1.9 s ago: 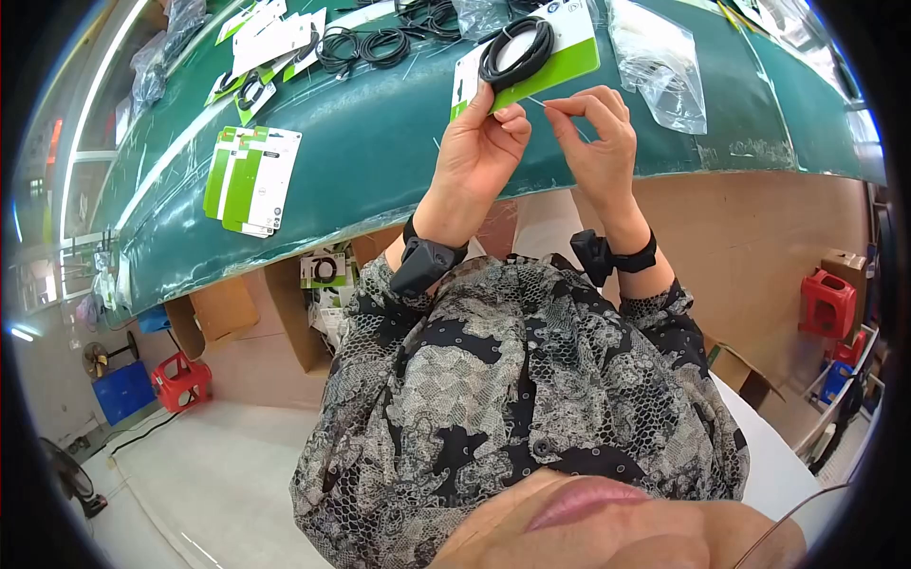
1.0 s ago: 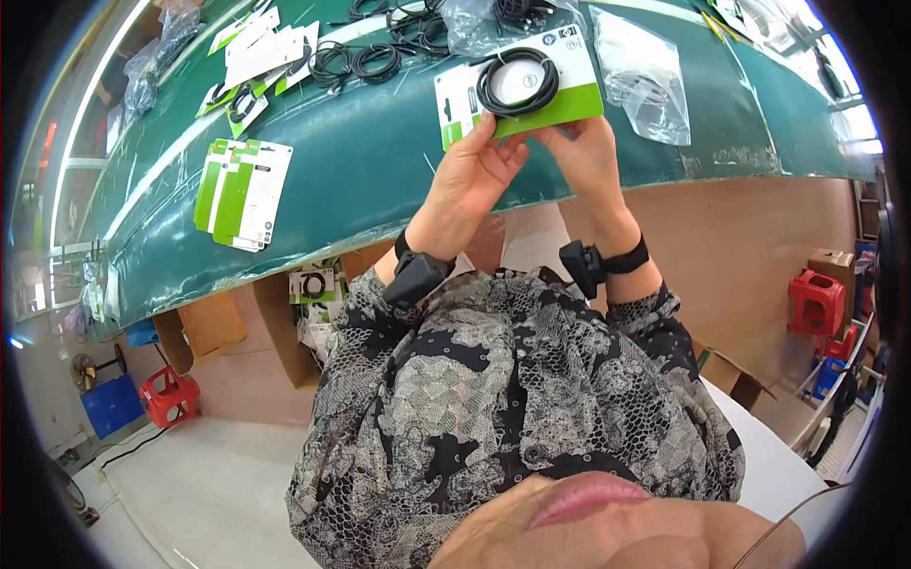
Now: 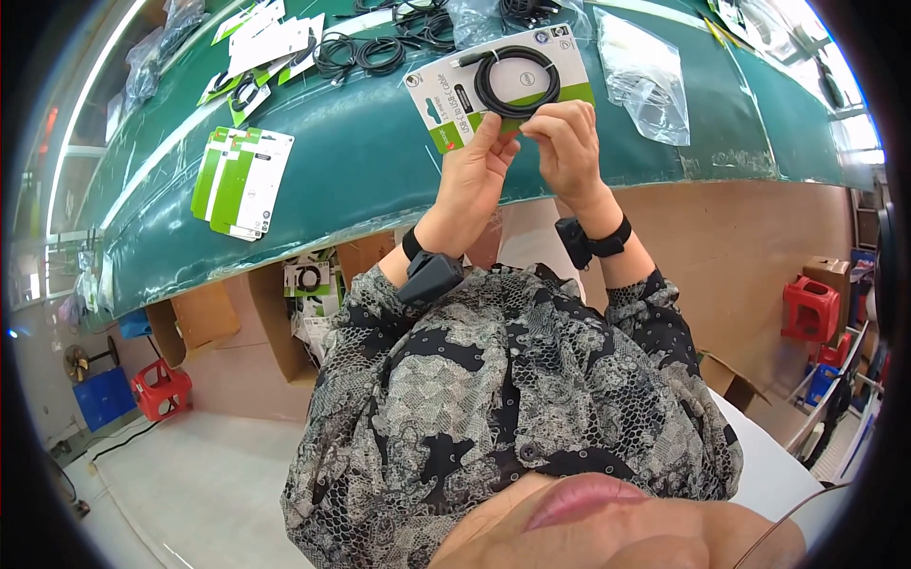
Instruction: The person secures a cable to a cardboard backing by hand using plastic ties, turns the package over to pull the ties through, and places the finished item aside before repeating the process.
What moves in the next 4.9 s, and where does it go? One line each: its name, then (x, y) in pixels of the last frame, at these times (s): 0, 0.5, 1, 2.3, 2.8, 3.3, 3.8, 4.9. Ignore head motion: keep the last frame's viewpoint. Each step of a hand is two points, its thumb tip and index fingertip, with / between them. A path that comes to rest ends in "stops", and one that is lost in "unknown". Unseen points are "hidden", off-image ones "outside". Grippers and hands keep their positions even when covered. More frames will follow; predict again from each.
green and white card with coiled black cable: (500, 85) (499, 80) (514, 108) (549, 160) (556, 179) (574, 204) (570, 207) (537, 148)
white plastic zip tie: hidden hidden (495, 79) hidden hidden hidden hidden (561, 191)
left hand: (489, 116)/(488, 104) (495, 117)/(484, 92) (501, 133)/(491, 111) (536, 172)/(534, 133) (534, 189)/(528, 148) (541, 209)/(546, 173) (538, 203)/(544, 172) (528, 178)/(528, 152)
right hand: (527, 127)/(528, 125) (543, 128)/(548, 122) (547, 141)/(549, 137) (572, 162)/(549, 133) (499, 207)/(483, 174) (511, 233)/(490, 198) (498, 250)/(479, 217) (616, 210)/(606, 210)

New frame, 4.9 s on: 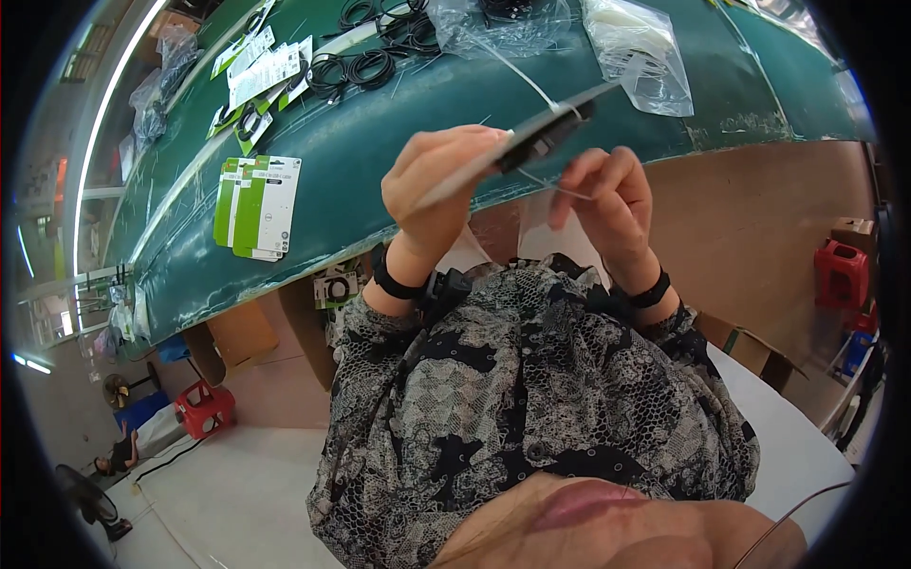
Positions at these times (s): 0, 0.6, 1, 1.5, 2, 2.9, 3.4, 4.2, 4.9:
green and white card with coiled black cable: (515, 145) (482, 90) (472, 89) (477, 95) (485, 102) (485, 97) (457, 95) (449, 88) (444, 96)
white plastic zip tie: (549, 185) (522, 158) (514, 155) (510, 157) (514, 159) (498, 160) (490, 161) (471, 144) (479, 139)
left hand: (512, 177)/(504, 151) (462, 125)/(449, 104) (459, 123)/(444, 102) (467, 125)/(448, 106) (476, 133)/(454, 114) (480, 127)/(469, 112) (445, 121)/(438, 108) (438, 117)/(431, 102) (446, 123)/(423, 109)
right hand: (608, 198)/(599, 198) (536, 123)/(542, 109) (525, 119)/(526, 106) (519, 126)/(519, 117) (523, 127)/(523, 118) (509, 118)/(515, 113) (506, 142)/(501, 129) (494, 152)/(482, 151) (498, 126)/(493, 114)

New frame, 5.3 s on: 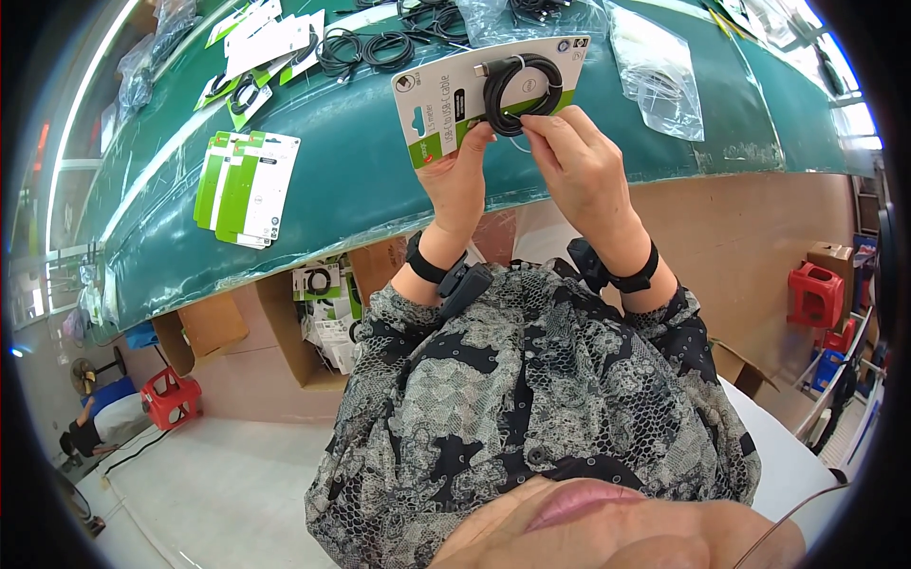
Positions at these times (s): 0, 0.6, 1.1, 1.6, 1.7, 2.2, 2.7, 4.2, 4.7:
green and white card with coiled black cable: (492, 95) (496, 101) (492, 100) (480, 98) (508, 114) (560, 176) (460, 103) (401, 133) (455, 133)
left hand: (487, 124)/(461, 103) (488, 131)/(466, 108) (489, 129)/(468, 109) (476, 126)/(461, 109) (488, 146)/(476, 125) (523, 185)/(535, 170) (451, 136)/(441, 123) (377, 167)/(387, 145) (407, 168)/(430, 143)
right hand: (534, 132)/(534, 120) (529, 131)/(528, 120) (523, 124)/(524, 113) (522, 141)/(526, 124) (529, 142)/(526, 118) (543, 185)/(539, 166) (572, 136)/(565, 132) (438, 136)/(440, 146) (486, 122)/(461, 96)

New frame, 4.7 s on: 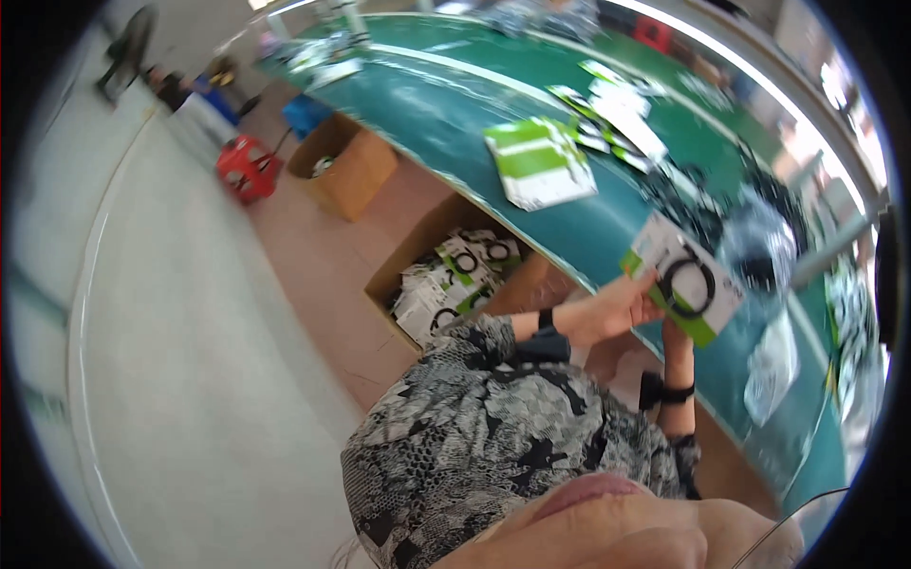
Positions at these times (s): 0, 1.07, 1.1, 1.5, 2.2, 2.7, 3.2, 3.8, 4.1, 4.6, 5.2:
green and white card with coiled black cable: (683, 277) (701, 301) (701, 299) (694, 301) (683, 314) (708, 307) (713, 301) (710, 305) (707, 304) (726, 300) (722, 309)
white plastic zip tie: hidden (689, 315) (689, 314) (681, 312) (669, 320) (689, 308) (694, 305) (694, 300) (692, 300) (707, 301) (708, 301)
white plastic zip tie: hidden hidden hidden hidden hidden hidden hidden hidden hidden (727, 389) (720, 343)
left hand: (651, 266)/(666, 269) (689, 287)/(696, 288) (689, 290)/(696, 289) (685, 297)/(691, 286) (686, 293)/(689, 294) (698, 278)/(699, 272) (703, 324)/(706, 324) (697, 321)/(700, 320) (698, 321)/(701, 319) (714, 323)/(719, 316) (708, 301)/(717, 317)
right hand: (684, 293)/(684, 269) (715, 319)/(729, 319) (715, 319)/(728, 319) (705, 325)/(719, 326) (695, 339)/(721, 330) (707, 333)/(710, 329) (714, 330)/(723, 330) (757, 375)/(758, 371) (761, 383)/(762, 380) (756, 385)/(779, 378) (719, 352)/(722, 344)

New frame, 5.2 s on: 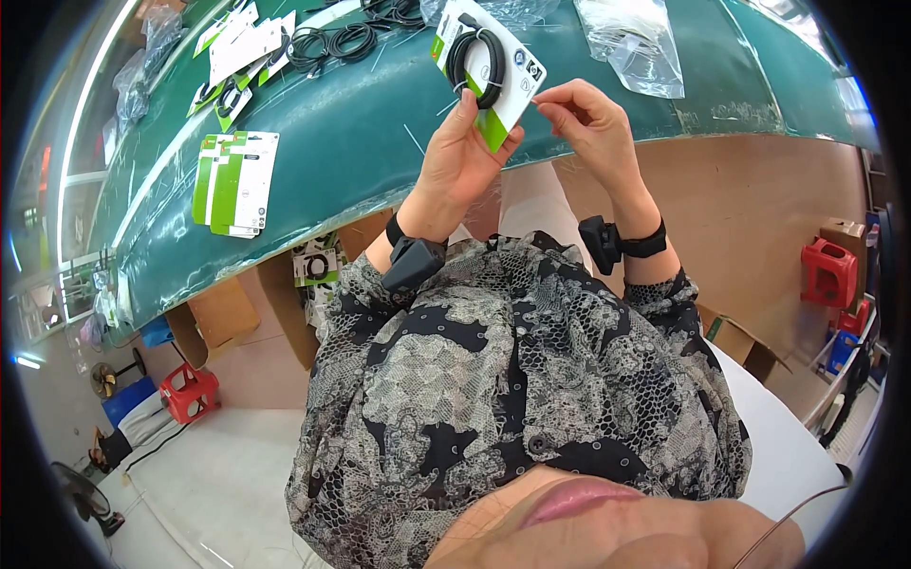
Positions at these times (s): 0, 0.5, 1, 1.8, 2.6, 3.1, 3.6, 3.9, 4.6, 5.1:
green and white card with coiled black cable: (487, 71) (473, 70) (471, 69) (500, 65) (509, 55) (576, 179) (566, 202) (570, 206) (587, 213) (472, 38)
white plastic zip tie: (460, 87) hidden hidden (471, 85) (485, 107) (496, 127) (468, 150) (470, 150) (490, 156) (457, 92)
white plastic zip tie: (532, 101) (508, 85) (504, 86) hidden (521, 98) hidden hidden hidden hidden (537, 114)
left hand: (459, 88)/(494, 84) (458, 98)/(473, 92) (460, 104)/(472, 97) (491, 96)/(508, 85) (498, 112)/(486, 87) (512, 138)/(503, 120) (521, 155)/(500, 128) (520, 160)/(497, 130) (520, 160)/(510, 138) (493, 102)/(475, 78)
right hand: (543, 110)/(537, 99) (526, 104)/(522, 97) (520, 105)/(516, 99) (544, 107)/(547, 92) (536, 151)/(519, 132) (600, 154)/(556, 126) (557, 134)/(539, 121) (570, 158)/(552, 145) (594, 199)/(574, 170) (589, 106)/(589, 82)

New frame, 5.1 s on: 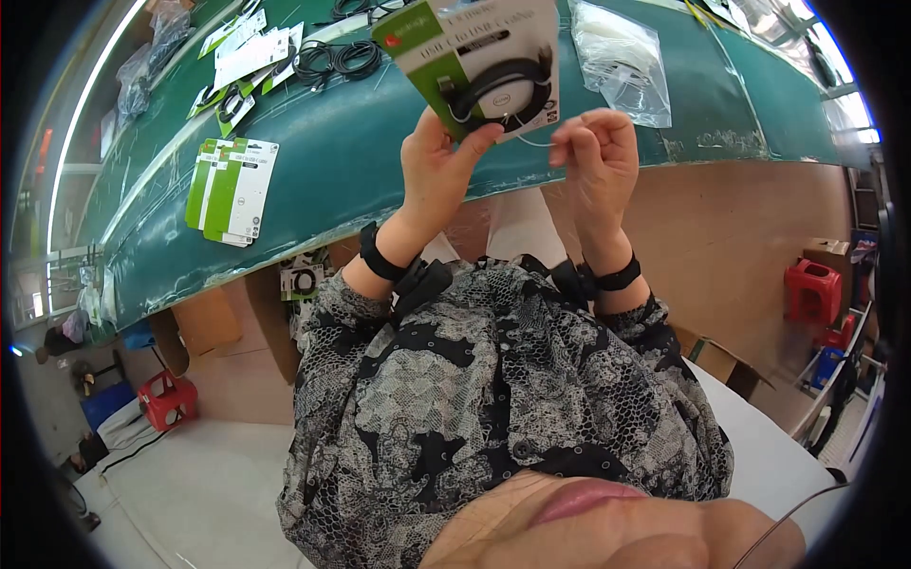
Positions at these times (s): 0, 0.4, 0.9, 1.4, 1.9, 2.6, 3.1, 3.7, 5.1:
green and white card with coiled black cable: (478, 65) (470, 65) (489, 60) (517, 79) (586, 173) (495, 99) (490, 87) (480, 89) (455, 104)
white plastic zip tie: (460, 117) (456, 101) (468, 115) (479, 122) (492, 131) (463, 127) (469, 131) (467, 131) (428, 129)
white plastic zip tie: (534, 141) (513, 128) (507, 127) (511, 134) (517, 143) (524, 156) (524, 144) hidden hidden
left hand: (493, 128)/(477, 104) (491, 118)/(475, 100) (495, 125)/(474, 105) (502, 133)/(487, 113) (501, 157)/(498, 137) (496, 153)/(485, 118) (496, 153)/(483, 121) (491, 143)/(483, 119) (470, 141)/(451, 117)
right hand: (582, 135)/(583, 113) (529, 122)/(531, 116) (523, 122)/(524, 116) (523, 121)/(522, 114) (587, 152)/(573, 125) (525, 134)/(518, 85) (553, 143)/(552, 119) (521, 146)/(509, 130) (486, 153)/(483, 140)

